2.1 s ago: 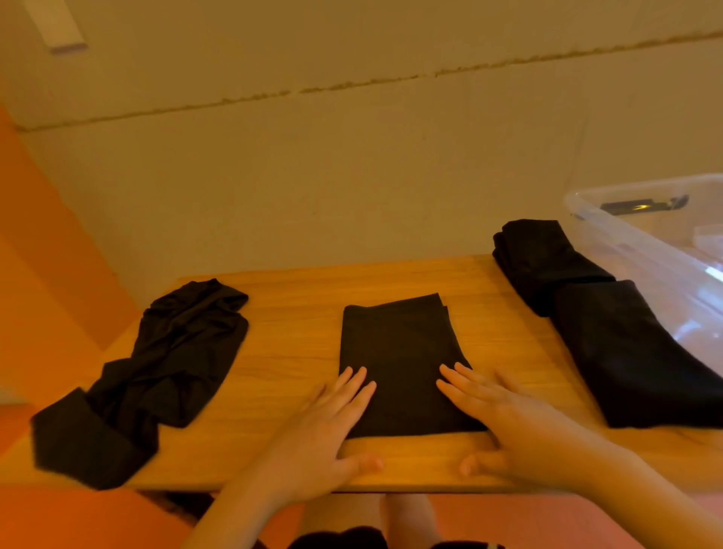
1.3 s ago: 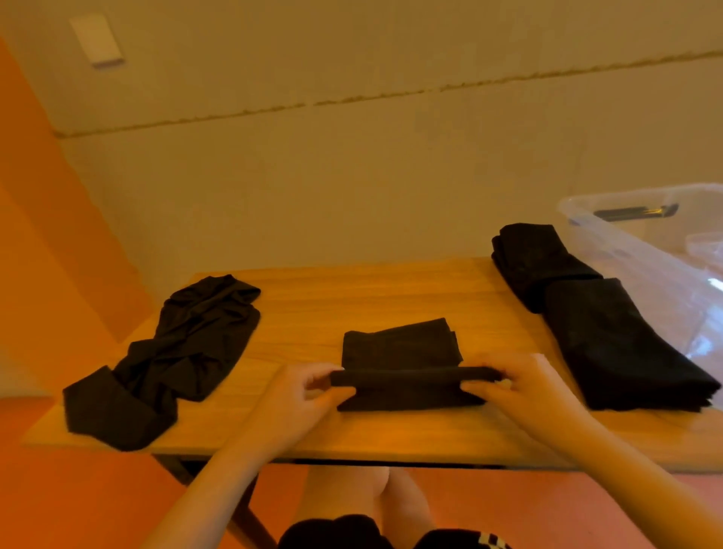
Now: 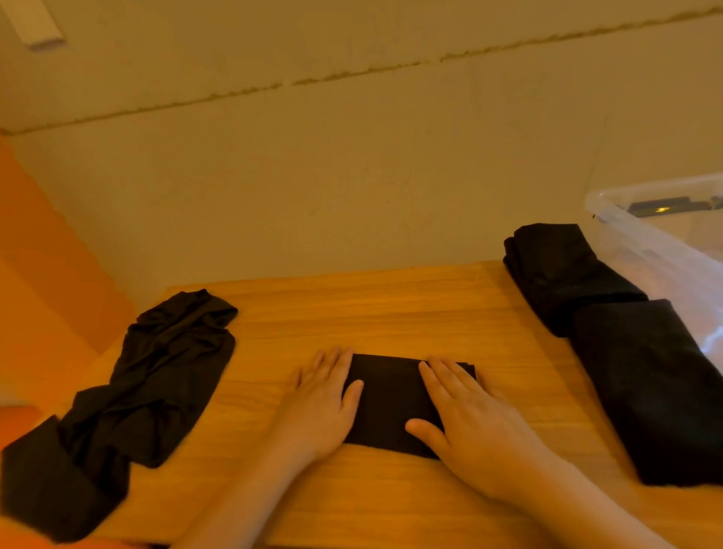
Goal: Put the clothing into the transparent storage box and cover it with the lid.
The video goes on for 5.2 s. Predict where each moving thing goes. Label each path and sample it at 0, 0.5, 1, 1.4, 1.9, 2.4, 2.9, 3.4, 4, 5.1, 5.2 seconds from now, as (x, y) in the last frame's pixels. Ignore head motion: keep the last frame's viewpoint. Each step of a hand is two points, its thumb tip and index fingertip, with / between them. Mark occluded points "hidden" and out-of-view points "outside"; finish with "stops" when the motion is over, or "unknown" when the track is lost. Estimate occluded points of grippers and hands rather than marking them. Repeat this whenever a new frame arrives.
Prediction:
small folded black garment: (398, 402) (425, 415) (422, 414) (467, 374) (686, 370) (689, 378) (655, 369) stops
black sleeveless top: (130, 410) (130, 410) (130, 410) (130, 410) (130, 410) (130, 410) (130, 410) (130, 410) (123, 401) (353, 376) (348, 379)
left hand: (360, 375)/(349, 337) (366, 348)/(351, 386) (389, 339)/(380, 320) (428, 302)/(421, 269) (599, 316)/(593, 276) (612, 313)/(602, 268) (680, 361)/(681, 315) (683, 355)/(684, 311) (201, 373)/(170, 344) (250, 378)/(233, 365) (233, 379)/(234, 381)
right hand: (417, 424)/(414, 345) (454, 413)/(463, 356) (452, 404)/(475, 340) (505, 440)/(464, 400) outside (678, 378)/(687, 336) (692, 409)/(684, 406) (674, 471)/(672, 439) (344, 419)/(353, 351) (388, 369)/(399, 335) (394, 359)/(402, 331)

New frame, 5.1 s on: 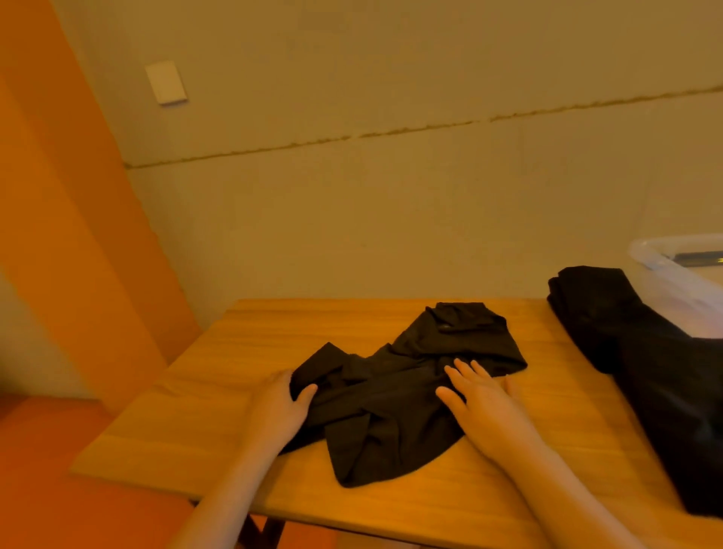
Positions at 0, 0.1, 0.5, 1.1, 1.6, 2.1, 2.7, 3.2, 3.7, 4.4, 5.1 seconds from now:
black sleeveless top: (401, 391) (397, 392) (389, 393) (371, 268) (430, 245) (397, 200) (390, 172) (400, 161) (405, 146) (404, 84) (406, 127)
left hand: (312, 380)/(296, 368) (298, 379)/(297, 382) (333, 297)/(341, 313) (271, 161)/(291, 177) (247, 139)/(250, 165) outside outside outside outside outside outside
right hand: (437, 382)/(446, 355) (443, 374)/(449, 351) (331, 327)/(318, 269) (454, 115)/(465, 121) (565, 69)/(558, 75) outside outside outside outside unknown

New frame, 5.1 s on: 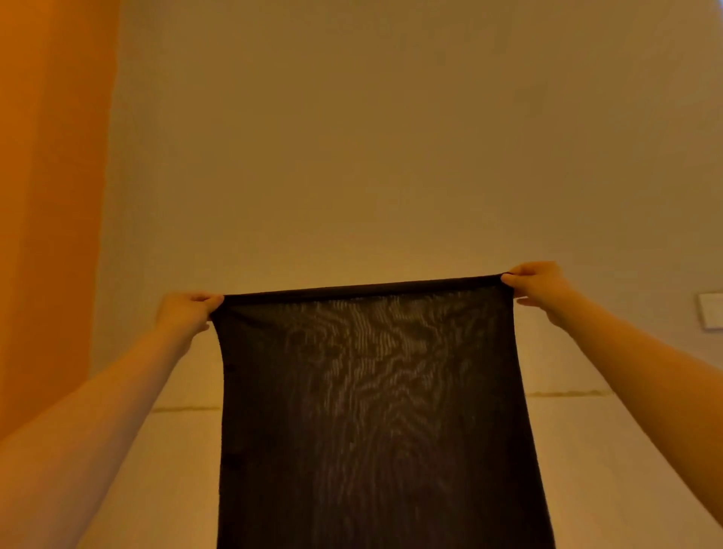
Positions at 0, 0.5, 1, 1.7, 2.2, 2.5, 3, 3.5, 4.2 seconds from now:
black sleeveless top: (373, 441) (370, 432) outside outside outside outside outside outside outside
left hand: (222, 296)/(224, 303) (172, 318)/(184, 320) outside outside outside outside outside outside outside
right hand: (503, 276)/(501, 283) (534, 282)/(533, 287) outside outside outside outside outside outside outside

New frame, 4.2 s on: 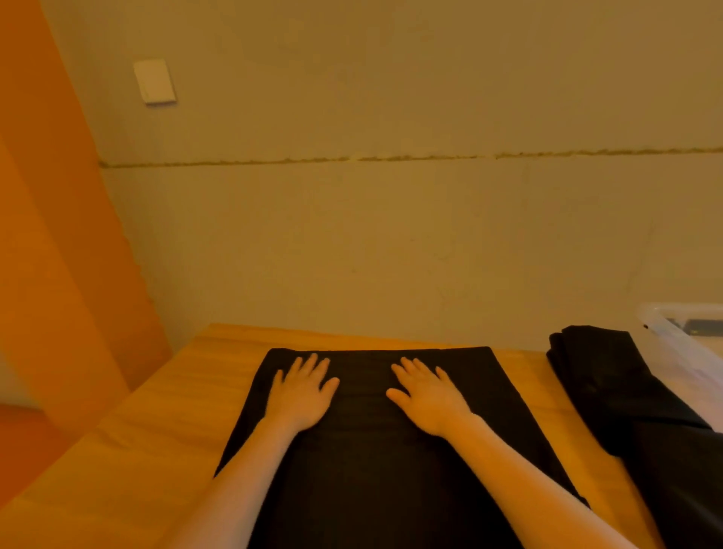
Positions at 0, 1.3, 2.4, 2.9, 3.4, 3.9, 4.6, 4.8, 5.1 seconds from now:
black sleeveless top: (378, 447) (375, 461) (370, 489) (382, 530) outside (395, 411) (419, 358) (426, 364) (393, 449)
left hand: (336, 375)/(326, 353) (229, 460)/(206, 441) (217, 543)/(210, 500) outside outside (137, 276)/(144, 277) (66, 164)/(95, 196) outside/(13, 128) (163, 250)/(167, 282)
right hand: (388, 387)/(393, 360) (506, 464)/(531, 424) (509, 542)/(507, 480) outside/(525, 539) outside (626, 292)/(626, 296) outside outside (605, 246)/(600, 258)

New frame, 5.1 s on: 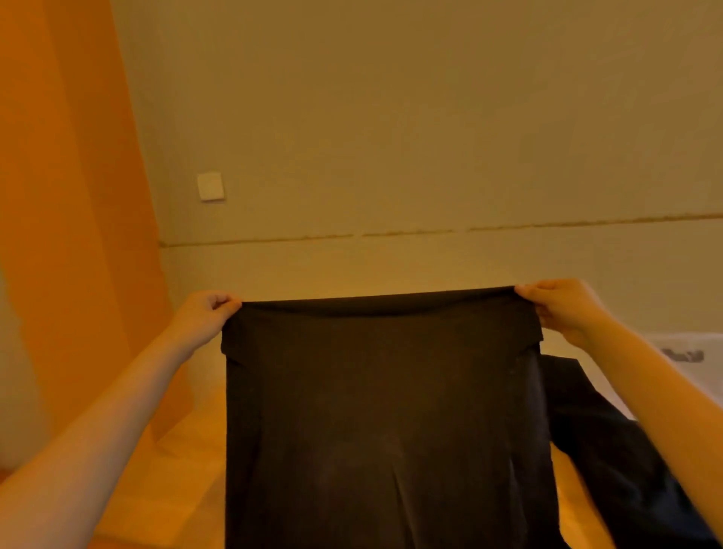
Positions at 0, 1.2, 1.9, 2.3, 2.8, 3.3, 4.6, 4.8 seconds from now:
black sleeveless top: (386, 424) (394, 484) (378, 458) (378, 466) (385, 497) (388, 496) (397, 452) (396, 452)
left hand: (240, 297)/(243, 315) (325, 395)/(319, 380) (321, 493)/(326, 453) outside/(319, 489) outside (246, 542)/outside (277, 414)/(279, 412) (278, 412)/(280, 411)
right hand: (514, 287)/(513, 294) (447, 386)/(461, 372) (439, 490)/(432, 444) outside/(455, 486) outside/(476, 530) outside (495, 398)/(496, 395) (495, 397)/(496, 394)

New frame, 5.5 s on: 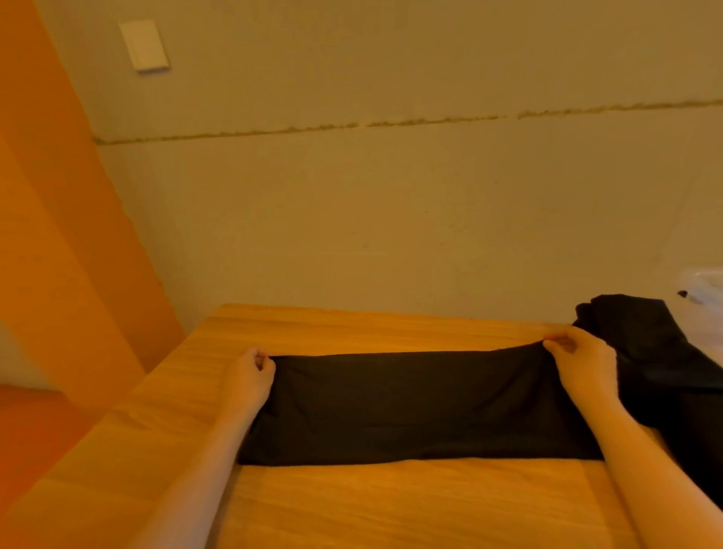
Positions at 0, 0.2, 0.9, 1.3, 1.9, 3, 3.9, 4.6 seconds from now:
black sleeveless top: (416, 408) (415, 407) (412, 397) (413, 405) (424, 438) (402, 445) (364, 413) (361, 397)
left hand: (268, 355)/(271, 358) (269, 359)/(267, 350) (309, 368)/(287, 346) (297, 364)/(272, 336) (320, 367)/(284, 339) (394, 376)/(376, 344) (424, 441)/(410, 384) (329, 489)/(317, 438)
right hand: (550, 340)/(547, 334) (553, 343)/(543, 333) (500, 363)/(510, 340) (533, 379)/(529, 351) (516, 470)/(528, 418) (462, 460)/(444, 395) (441, 305)/(447, 313) (474, 330)/(481, 335)

